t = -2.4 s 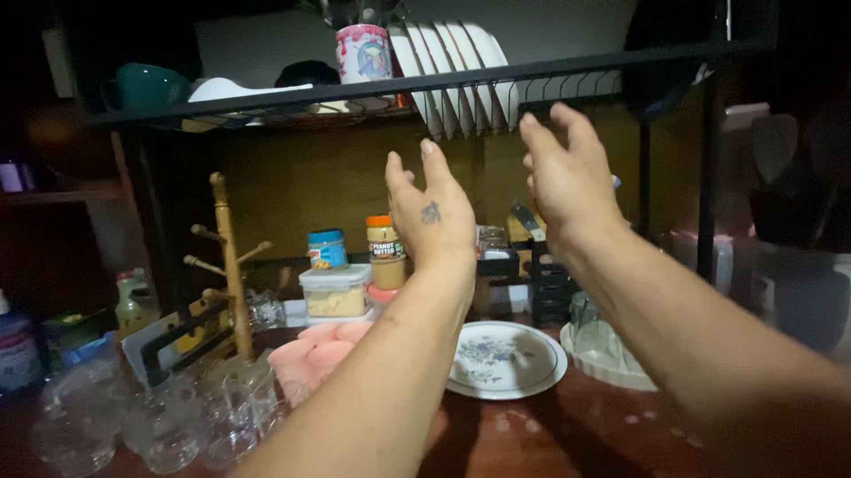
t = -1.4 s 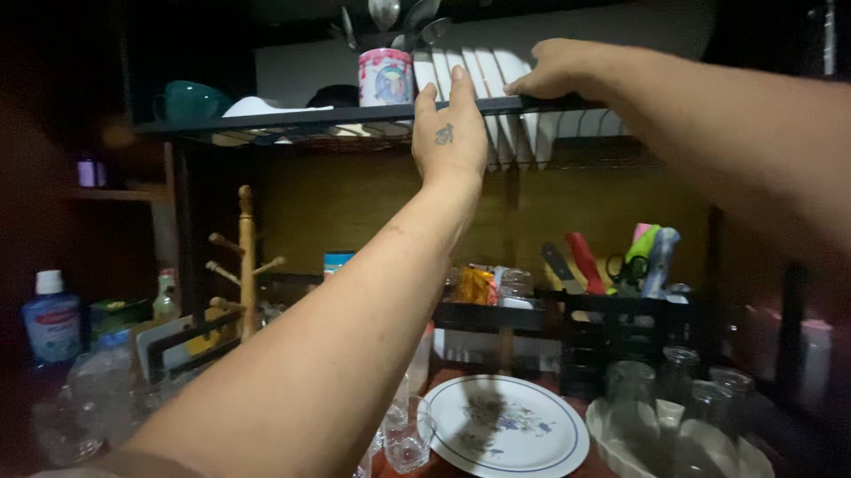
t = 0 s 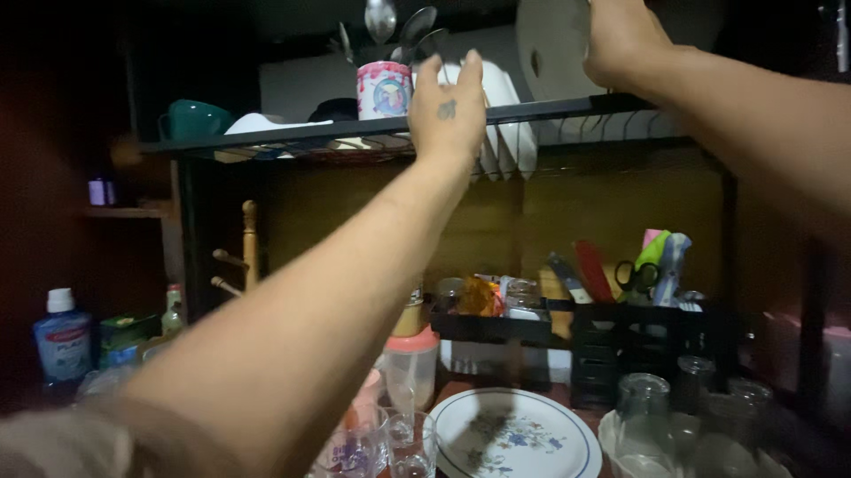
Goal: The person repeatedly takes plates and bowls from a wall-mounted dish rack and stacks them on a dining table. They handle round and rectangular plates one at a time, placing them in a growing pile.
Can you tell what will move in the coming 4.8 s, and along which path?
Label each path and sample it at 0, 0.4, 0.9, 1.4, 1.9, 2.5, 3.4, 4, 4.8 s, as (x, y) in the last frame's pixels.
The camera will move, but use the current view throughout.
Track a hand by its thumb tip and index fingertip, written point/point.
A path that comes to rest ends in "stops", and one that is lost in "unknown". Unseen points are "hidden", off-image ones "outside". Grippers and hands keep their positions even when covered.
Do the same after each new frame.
white plate with grey flower and red leaves: (558, 46) (588, 27) (629, 75) (554, 225) (456, 336) outside hidden hidden hidden
left hand: (475, 62)/(436, 62) (513, 45)/(473, 36) (510, 58)/(485, 84) (430, 230)/(439, 213) (321, 351)/(331, 334) outside unknown
right hand: (600, 57)/(593, 17) (655, 13)/(641, 21) (687, 98)/(718, 14) (622, 283)/(672, 197) (536, 387)/(546, 298) outside/(346, 392) unknown

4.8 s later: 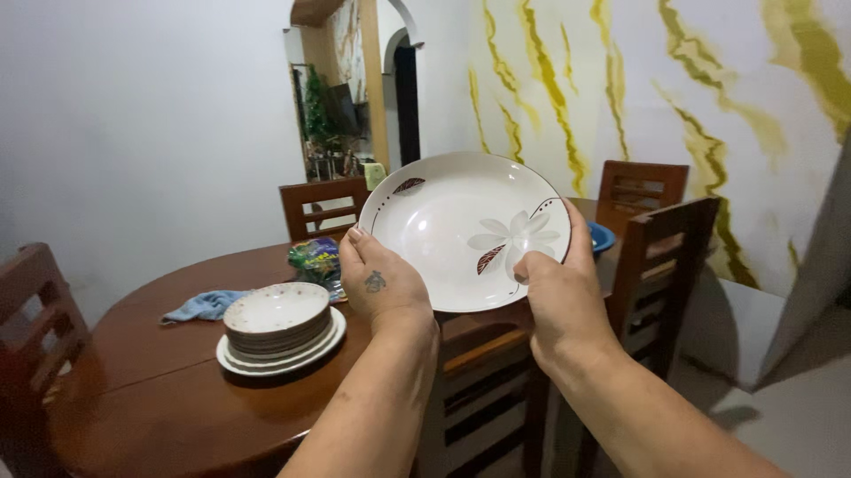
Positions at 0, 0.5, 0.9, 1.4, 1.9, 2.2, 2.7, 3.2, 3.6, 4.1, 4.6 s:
white plate with grey flower and red leaves: (464, 231) (339, 218) (278, 215) (253, 251) (264, 276) (276, 286) (284, 299) (282, 304) (280, 303) (280, 305) (271, 300)
left hand: (351, 232)/(383, 227) (259, 222)/(287, 222) (210, 221)/(238, 220) (193, 249)/(214, 251) (211, 281)/(221, 278) (224, 293)/(230, 292) (236, 307)/(233, 305) (238, 311)/(238, 311) (230, 312)/(233, 311) (233, 311)/(233, 309) (238, 293)/(224, 297)
right hand: (518, 263)/(545, 191) (384, 245)/(421, 198) (320, 235)/(356, 200) (303, 246)/(322, 240) (316, 266)/(319, 263) (326, 280)/(325, 277) (337, 295)/(330, 290) (333, 300)/(330, 292) (334, 302)/(332, 296) (332, 301)/(339, 297) (331, 283)/(332, 294)

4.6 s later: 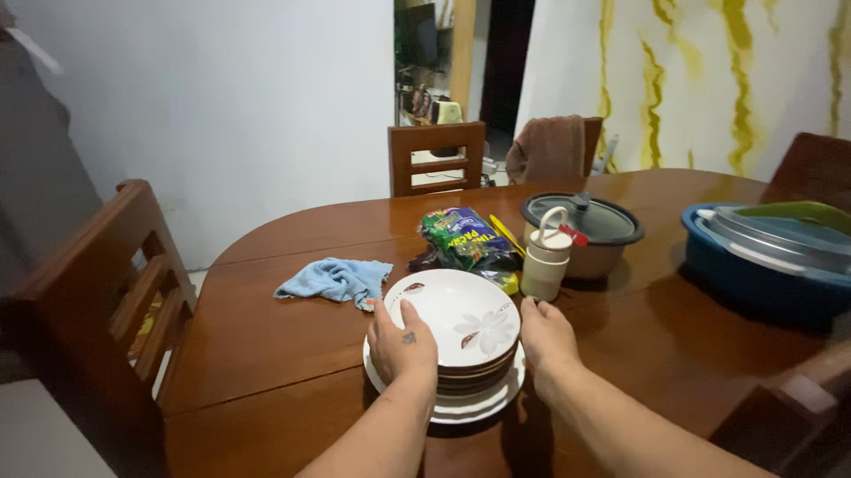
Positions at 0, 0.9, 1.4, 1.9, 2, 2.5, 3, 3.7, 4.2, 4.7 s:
left hand: (405, 301)/(376, 298) (671, 217)/(608, 206) outside unknown
right hand: (528, 299)/(516, 308) (758, 260)/(771, 248) outside unknown

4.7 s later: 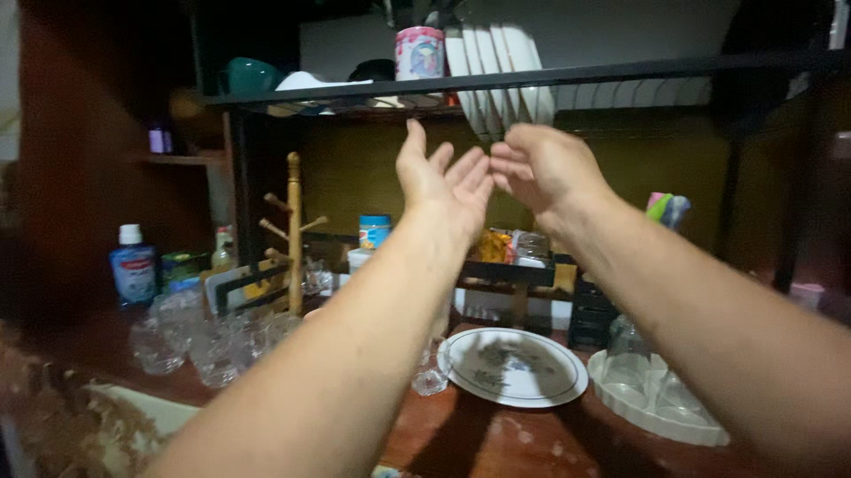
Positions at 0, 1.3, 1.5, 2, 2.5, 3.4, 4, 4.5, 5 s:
white plate with orange dots and rim: (533, 77) (534, 79) (534, 78) (541, 75) (552, 66) (605, 24) (553, 145) (512, 247) (458, 303)
left hand: (411, 122)/(451, 146) (423, 89)/(458, 120) (421, 92)/(458, 122) (414, 107)/(448, 134) (405, 113)/(436, 139) (458, 119)/(487, 146) (408, 146)/(473, 146) (404, 210)/(467, 203) (339, 281)/(380, 270)
right hand: (512, 135)/(505, 135) (512, 74)/(554, 77) (514, 73)/(552, 80) (580, 42)/(596, 66) (602, 25)/(614, 47) (646, 11)/outside (593, 188)/(634, 134) (563, 274)/(578, 234) (553, 285)/(519, 275)

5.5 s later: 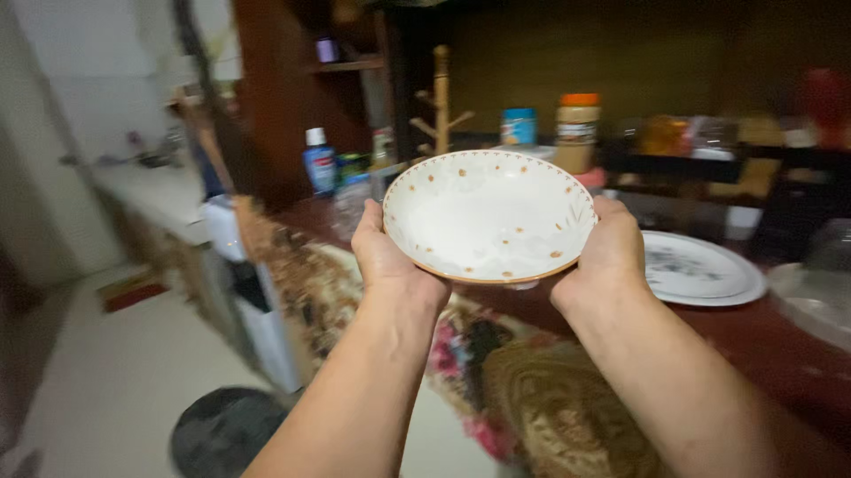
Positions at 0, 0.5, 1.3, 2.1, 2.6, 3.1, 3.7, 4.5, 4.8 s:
white plate with orange dots and rim: (488, 216) (223, 294) outside hidden hidden hidden hidden hidden hidden
left hand: (370, 203)/(427, 176) (6, 293)/(100, 234) outside unknown
right hand: (590, 199)/(552, 179) (373, 243)/(329, 224) (182, 275)/(102, 262) outside unknown

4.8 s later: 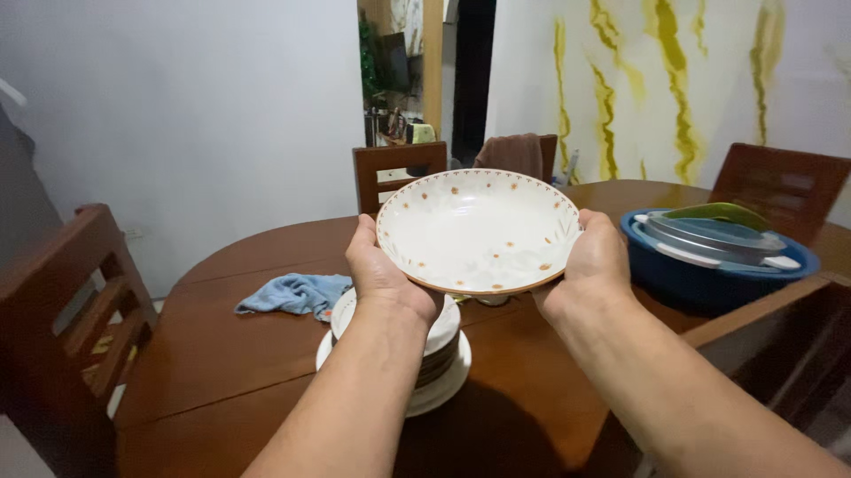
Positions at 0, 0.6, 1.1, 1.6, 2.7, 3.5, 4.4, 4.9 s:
white plate with orange dots and rim: (479, 231) (422, 262) (410, 302) (406, 323) (406, 324) (394, 307) (394, 307) hidden
left hand: (362, 217)/(415, 189) (331, 237)/(364, 235) (331, 278)/(349, 293) (334, 300)/(349, 311) (335, 287)/(332, 287) (447, 207)/(452, 206) (832, 230)/(792, 222) unknown
right hand: (580, 214)/(549, 197) (493, 250)/(474, 238) (472, 292)/(456, 286) (472, 311)/(461, 318) (472, 308)/(470, 312) (563, 226)/(577, 227) outside unknown

